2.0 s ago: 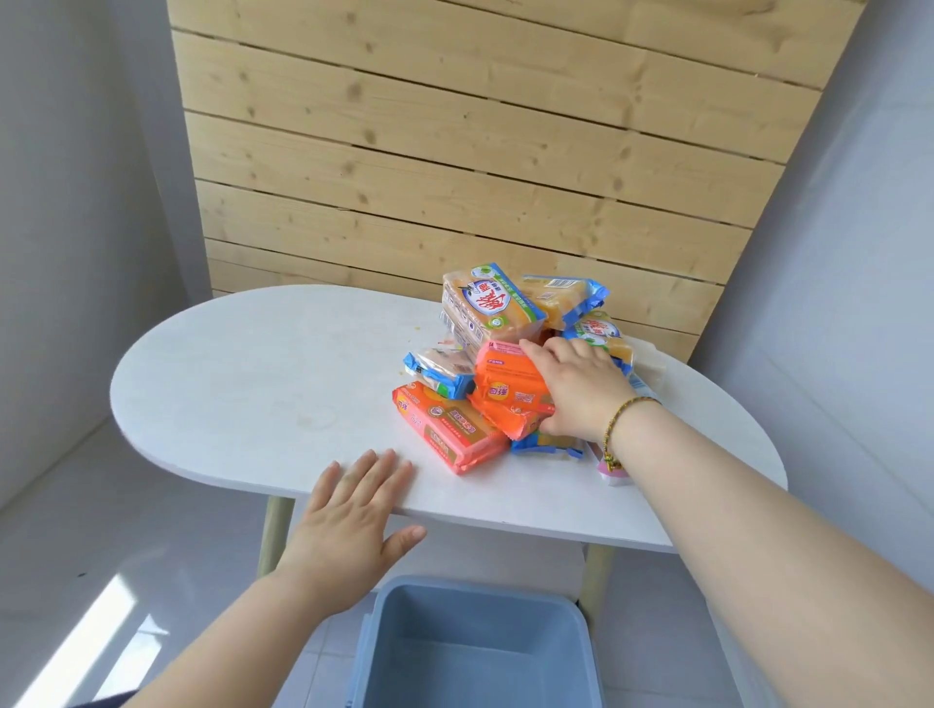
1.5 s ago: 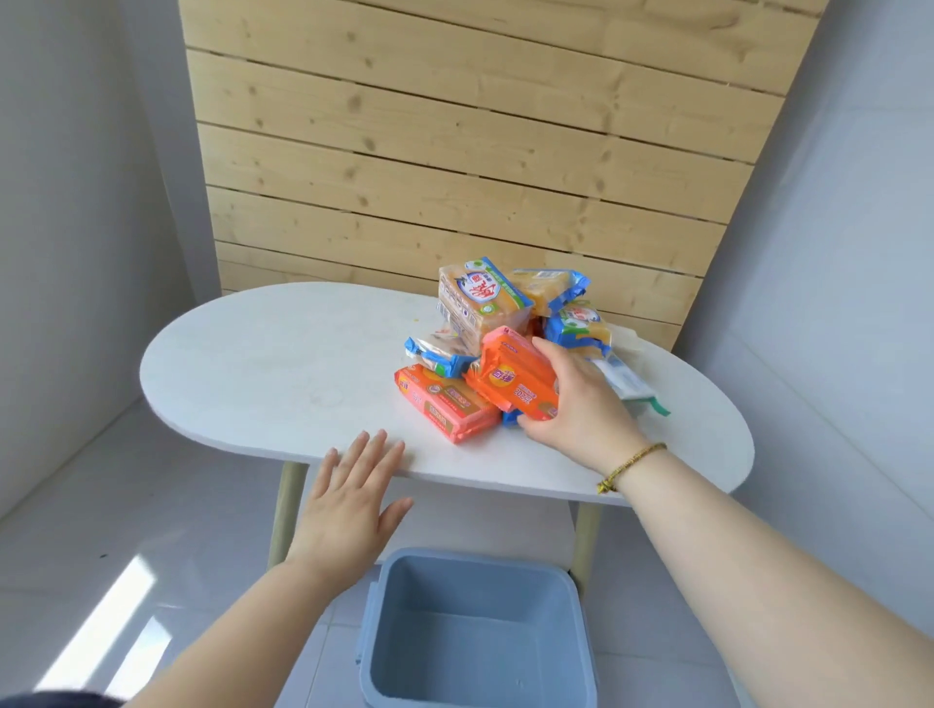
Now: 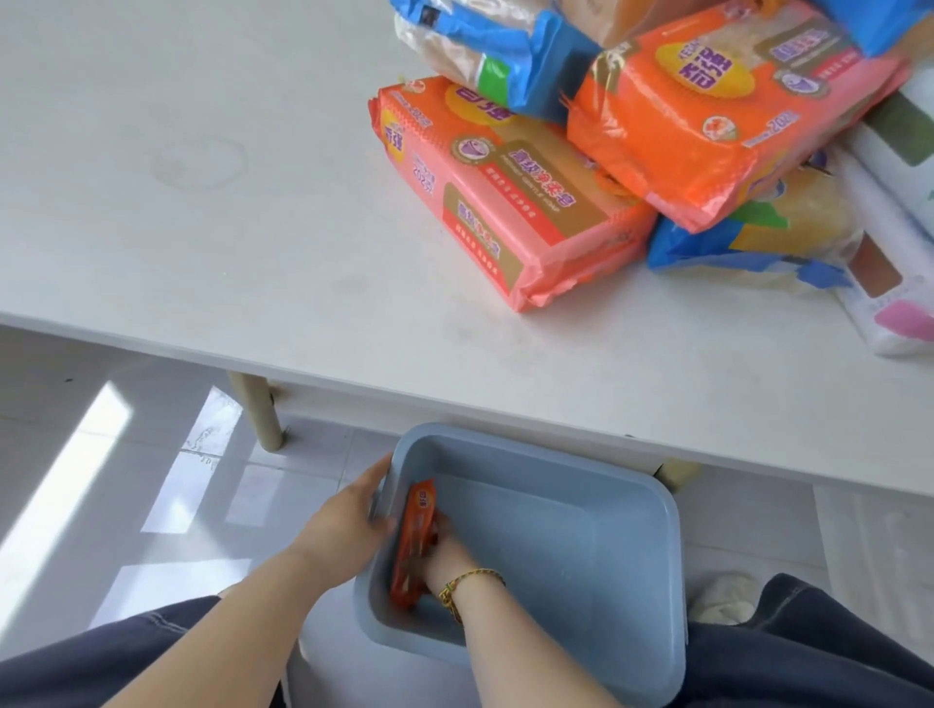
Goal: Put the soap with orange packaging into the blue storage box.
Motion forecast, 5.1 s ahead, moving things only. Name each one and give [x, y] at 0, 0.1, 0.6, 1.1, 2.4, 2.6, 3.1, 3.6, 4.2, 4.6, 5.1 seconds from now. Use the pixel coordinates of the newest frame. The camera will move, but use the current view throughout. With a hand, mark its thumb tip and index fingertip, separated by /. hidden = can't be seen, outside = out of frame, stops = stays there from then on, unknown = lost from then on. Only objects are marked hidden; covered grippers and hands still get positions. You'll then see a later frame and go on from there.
orange-wrapped soap bar: [414, 543] [413, 540] [414, 543] [414, 543] [414, 543] [414, 543] [414, 543] [414, 543] [414, 543] [414, 520] [435, 544]
orange-wrapped soap bar: [722, 102] [722, 102] [722, 102] [722, 102] outside hidden outside [524, 567] [495, 561] [506, 555] [509, 540]
left hand: [391, 508]/[400, 438] [391, 506]/[400, 437] [385, 504]/[389, 443] [543, 643]/[567, 542] [395, 448]/[381, 347] [399, 478]/[385, 348] [379, 538]/[362, 465] [395, 532]/[388, 457] [386, 527]/[387, 461] stops
right hand: [395, 536]/[413, 505] [395, 541]/[413, 512] [439, 544]/[456, 509] [768, 478]/[811, 530] [714, 121]/outside unknown

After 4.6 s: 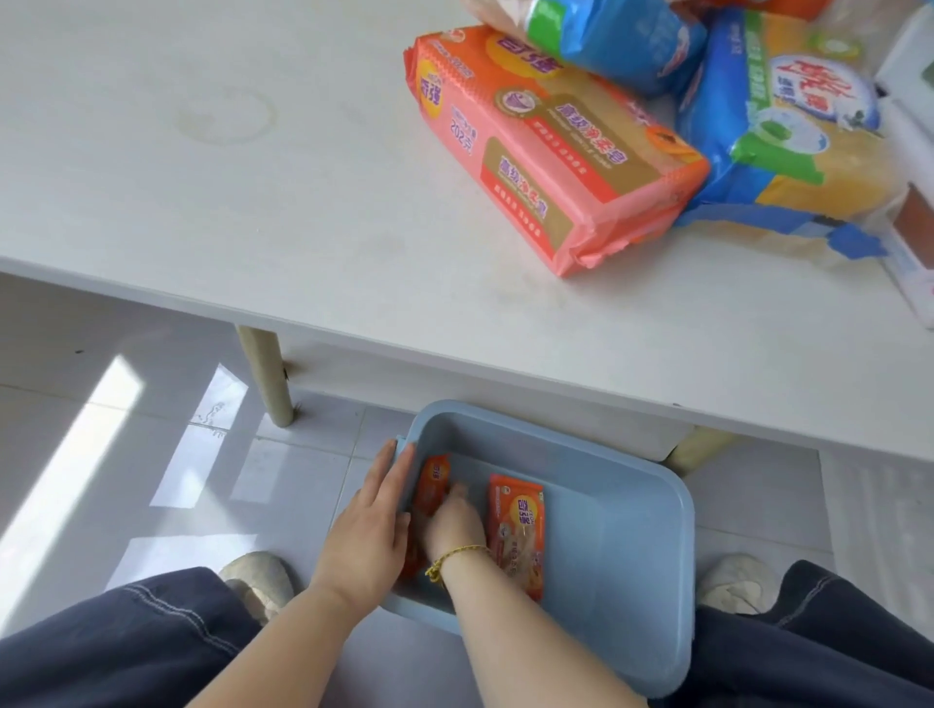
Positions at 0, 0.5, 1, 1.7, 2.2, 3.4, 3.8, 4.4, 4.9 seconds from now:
orange-wrapped soap bar: [426, 496] [443, 519] stops
orange-wrapped soap bar: [517, 533] [519, 519] [498, 530] stops
orange-wrapped soap bar: [552, 146] [552, 146] [552, 146] [552, 146] [552, 146] [660, 272] [900, 250] [837, 282] [865, 383]
left hand: [399, 506]/[405, 432] [399, 506]/[402, 431] [398, 505]/[402, 431] [420, 497]/[415, 425] [505, 520]/[492, 314] outside outside outside outside
right hand: [415, 505]/[439, 496] [471, 536]/[471, 539] [501, 531]/[507, 528] [555, 528]/[542, 504] [917, 296]/[829, 225] [646, 311]/[699, 169] [862, 335]/[905, 106] [775, 365]/[845, 145] [761, 458]/[860, 220]

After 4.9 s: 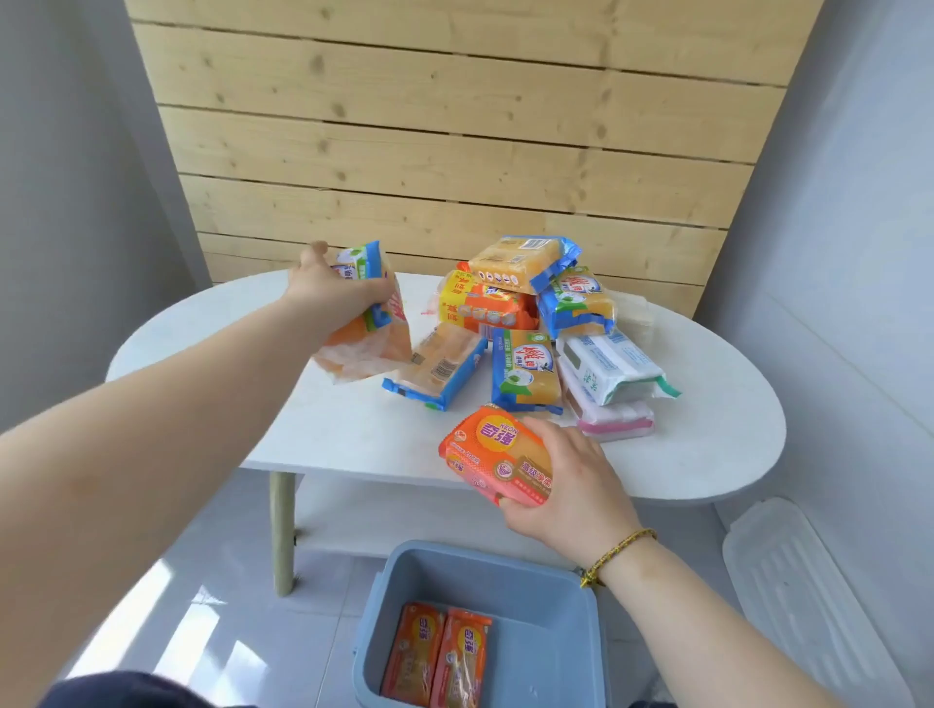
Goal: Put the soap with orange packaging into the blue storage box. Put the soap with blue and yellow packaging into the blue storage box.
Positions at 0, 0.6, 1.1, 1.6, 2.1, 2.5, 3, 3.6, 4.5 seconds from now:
orange-wrapped soap bar: [499, 457] [497, 532] [506, 608] [514, 671] [492, 684] [494, 688] [494, 678] stops
large clear soap multipack: [362, 314] [311, 389] [304, 387] stops
left hand: [380, 280]/[317, 242] [341, 368]/[314, 321] [405, 565]/[414, 540] [424, 624]/[403, 615] [420, 620]/[388, 647] [415, 633]/[406, 583] [435, 550]/[450, 502] [382, 590]/[385, 496] [392, 505]/[400, 425]
right hand: [495, 493]/[509, 409] [481, 572]/[504, 469] [496, 642]/[505, 548] [488, 681]/[532, 617] [484, 700]/[511, 627] [487, 687]/[507, 630] [476, 594]/[481, 579] [416, 361]/[448, 343] [414, 385]/[448, 321]

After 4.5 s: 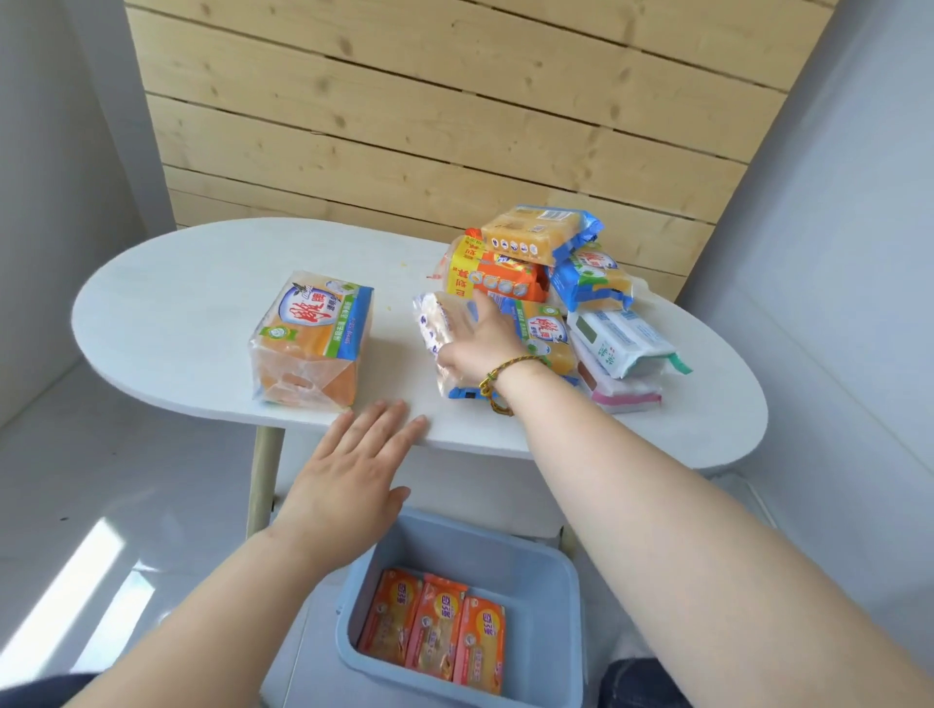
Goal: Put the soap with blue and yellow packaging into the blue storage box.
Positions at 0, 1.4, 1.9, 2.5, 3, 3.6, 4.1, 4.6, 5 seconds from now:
small pale soap with blue trim: [450, 343] [503, 633] [504, 637] [500, 638] [513, 639] stops
left hand: [416, 469]/[430, 387] [429, 638]/[416, 599] [431, 633]/[423, 595] [445, 622]/[428, 618] [435, 625]/[428, 596] [433, 632]/[425, 600] [433, 623]/[428, 593] [477, 463]/[477, 446] [465, 416]/[429, 442]
right hand: [438, 349]/[470, 287] [494, 653]/[513, 597] [495, 656]/[520, 617] [495, 678]/[509, 595] [509, 647]/[522, 599] [510, 646]/[515, 590] [548, 591]/[529, 571] [628, 405]/[637, 414] [515, 332]/[551, 317]

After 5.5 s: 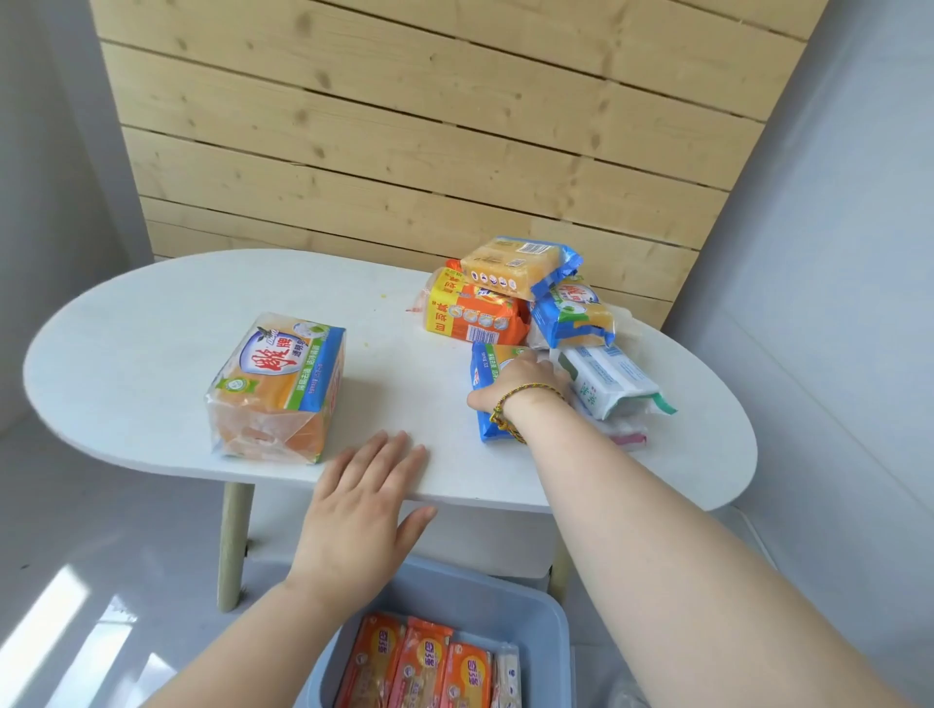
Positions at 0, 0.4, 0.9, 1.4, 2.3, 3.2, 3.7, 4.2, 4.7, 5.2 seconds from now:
blue and yellow soap bar: [496, 382] [513, 460] [442, 659] [385, 654] [376, 672] [380, 665] stops
blue and yellow soap bar: [520, 267] [520, 267] [520, 267] [520, 267] [520, 267] [520, 267] [520, 267] [503, 264] [516, 288] [518, 434]
left hand: [436, 477]/[407, 483] [389, 526]/[390, 533] [348, 608]/[340, 587] [331, 622]/[339, 584] [333, 630]/[334, 592] [453, 581]/[468, 547] [435, 458]/[408, 463] [426, 442]/[408, 477] [420, 479]/[402, 485] [389, 543]/[391, 492]
right hand: [475, 395]/[527, 363] [481, 478]/[526, 386] [420, 682]/[442, 573] [360, 658]/[420, 590] [378, 653]/[405, 630] [480, 601]/[489, 538] [558, 314]/[583, 268] [507, 284]/[550, 241] [524, 301]/[554, 258] [523, 458]/[559, 409]

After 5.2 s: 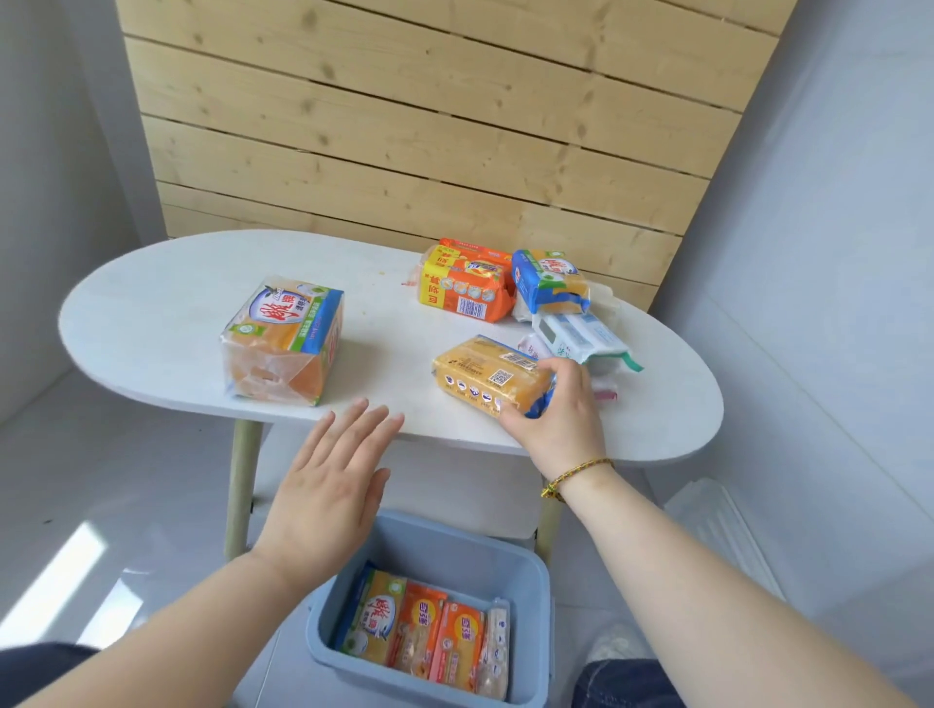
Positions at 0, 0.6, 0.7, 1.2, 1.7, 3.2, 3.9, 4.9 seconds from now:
blue and yellow soap bar: [493, 377] [486, 389] [485, 387] [475, 406] [434, 579] [416, 594] stops
blue and yellow soap bar: [550, 282] [550, 282] [550, 282] [550, 282] [550, 282] [550, 282] [544, 278] [564, 445]
left hand: [377, 464]/[381, 429] [379, 545]/[385, 500] [368, 546]/[372, 495] [363, 596]/[356, 545] [356, 582]/[341, 540] [402, 539]/[393, 502] [454, 457]/[421, 459] [404, 492]/[393, 440]
right hand: [501, 404]/[534, 363] [471, 376]/[521, 337] [465, 372]/[515, 336] [460, 426]/[500, 351] [413, 595]/[444, 530] [444, 556]/[446, 561] [530, 272]/[572, 249] [554, 471]/[566, 399]

